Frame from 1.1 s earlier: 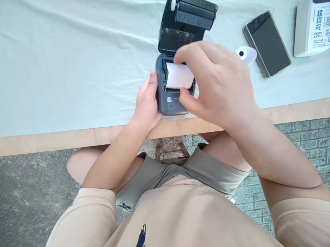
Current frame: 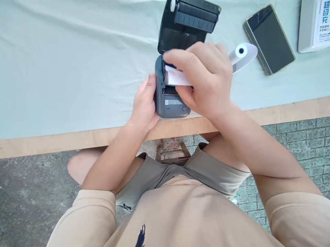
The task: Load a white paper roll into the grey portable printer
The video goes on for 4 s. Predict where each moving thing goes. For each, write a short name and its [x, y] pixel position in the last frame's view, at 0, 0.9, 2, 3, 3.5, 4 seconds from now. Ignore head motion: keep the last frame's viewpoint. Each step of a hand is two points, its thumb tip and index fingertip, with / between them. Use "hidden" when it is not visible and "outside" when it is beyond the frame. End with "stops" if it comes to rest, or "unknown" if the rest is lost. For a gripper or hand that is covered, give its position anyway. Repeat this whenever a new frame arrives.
white paper roll with wide black core: [176, 75] [173, 84] [176, 101] [175, 101] [179, 82] [177, 85]
left hand: [151, 70]/[169, 74] [147, 67]/[164, 73] [170, 89]/[168, 75] [149, 72]/[167, 74] [151, 72]/[169, 74] [153, 72]/[170, 73]
right hand: [177, 67]/[165, 65] [166, 122]/[168, 104] [189, 82]/[185, 75] [183, 102]/[180, 52] [221, 37]/[219, 63] [182, 84]/[176, 79]

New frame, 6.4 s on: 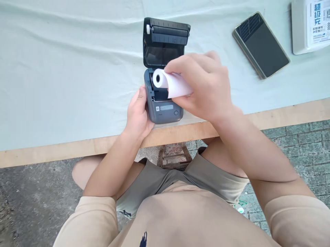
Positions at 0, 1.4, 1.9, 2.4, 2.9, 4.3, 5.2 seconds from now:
white paper roll with narrow core: [171, 82] [165, 96] [167, 98] [168, 99] [168, 111] [169, 112] [170, 95]
left hand: [142, 84]/[157, 84] [165, 105]/[157, 86] [168, 110]/[156, 85] [169, 109]/[159, 85] [159, 99]/[160, 86] [141, 84]/[160, 84] [144, 84]/[160, 84]
right hand: [174, 83]/[166, 80] [166, 121]/[171, 109] [186, 58]/[181, 14] [179, 65]/[178, 17] [173, 96]/[167, 104] [176, 97]/[174, 75] [202, 52]/[214, 69]

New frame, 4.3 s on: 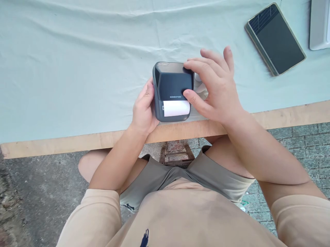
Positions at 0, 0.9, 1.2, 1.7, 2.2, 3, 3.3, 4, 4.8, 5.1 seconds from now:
white paper roll with wide black core: [200, 84] [200, 84] [200, 84] [200, 84] [200, 84] [200, 84] [200, 84] [201, 66] [174, 89] [175, 90]
white paper roll with narrow core: [176, 108] [178, 90] [177, 88] [175, 92] [230, 43] [234, 55] [238, 55] stops
right hand: [184, 92]/[183, 68] [218, 41]/[227, 61] [207, 63]/[210, 70] [187, 87]/[177, 85] [238, 71]/[228, 33] [231, 71]/[236, 45] [216, 69]/[228, 50] [201, 77]/[203, 49] [180, 84]/[178, 92] [168, 106]/[175, 110]

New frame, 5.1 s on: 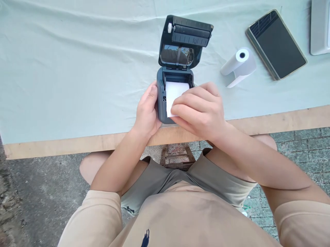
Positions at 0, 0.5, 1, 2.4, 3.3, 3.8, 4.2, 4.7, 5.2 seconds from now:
white paper roll with wide black core: [177, 93] [176, 94] [177, 101] [176, 110] [179, 93] [189, 81] [225, 58] [205, 75] [205, 75]
left hand: [154, 81]/[167, 85] [174, 99]/[166, 82] [172, 98]/[169, 85] [153, 81]/[167, 84] [156, 82]/[170, 81] [152, 81]/[165, 83] stops
right hand: [170, 109]/[178, 113] [188, 96]/[186, 95] [193, 81]/[189, 68] [182, 109]/[182, 65] [186, 93]/[180, 86] [199, 90]/[190, 74] [210, 67]/[216, 57] [210, 75]/[224, 56] [231, 71]/[233, 52]

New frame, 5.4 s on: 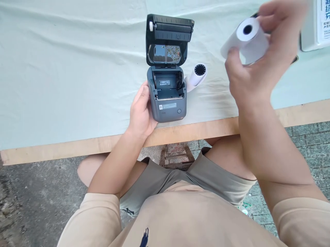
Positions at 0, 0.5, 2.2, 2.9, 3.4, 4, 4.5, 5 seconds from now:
grey portable printer: [167, 89] [167, 92] [173, 99] [167, 97] [168, 97] [171, 96] [169, 95] [172, 93]
white paper roll with narrow core: [243, 38] [172, 82] [176, 106] [169, 112] [169, 114] [173, 112] [172, 111] [174, 95]
left hand: [145, 82]/[159, 82] [146, 83]/[159, 83] [173, 116]/[169, 83] [156, 89]/[166, 83] [157, 91]/[167, 84] [149, 84]/[163, 83] [148, 84]/[160, 86] [149, 83]/[163, 83]
right hand: [235, 57]/[244, 20] [174, 81]/[164, 78] [208, 85]/[214, 43] [186, 105]/[185, 90] [182, 100]/[188, 79] [189, 96]/[186, 77] [188, 102]/[189, 84] [205, 70]/[199, 69]

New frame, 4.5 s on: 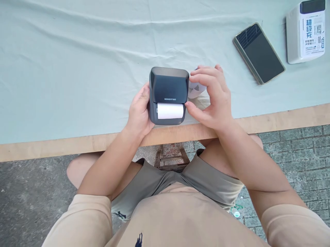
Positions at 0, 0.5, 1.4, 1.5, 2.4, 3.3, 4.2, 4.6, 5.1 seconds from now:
white paper roll with wide black core: [196, 88] [196, 88] [196, 88] [196, 88] [196, 88] [205, 59] [169, 96] [166, 96] [168, 98]
white paper roll with narrow core: [170, 111] [173, 95] [170, 95] [172, 92] [219, 64] hidden [214, 68] stops
left hand: [148, 83]/[160, 86] [150, 83]/[163, 83] [151, 85]/[163, 82] [151, 84]/[162, 83] [145, 83]/[159, 86] [146, 82]/[159, 86] [147, 83]/[159, 86] [148, 84]/[157, 81] [164, 96]/[159, 78]
right hand: [187, 103]/[188, 85] [204, 73]/[198, 72] [181, 92]/[172, 85] [181, 94]/[170, 82] [221, 73]/[218, 53] [200, 72]/[192, 38] [171, 100]/[173, 108] [158, 125]/[166, 110] [180, 94]/[177, 82]

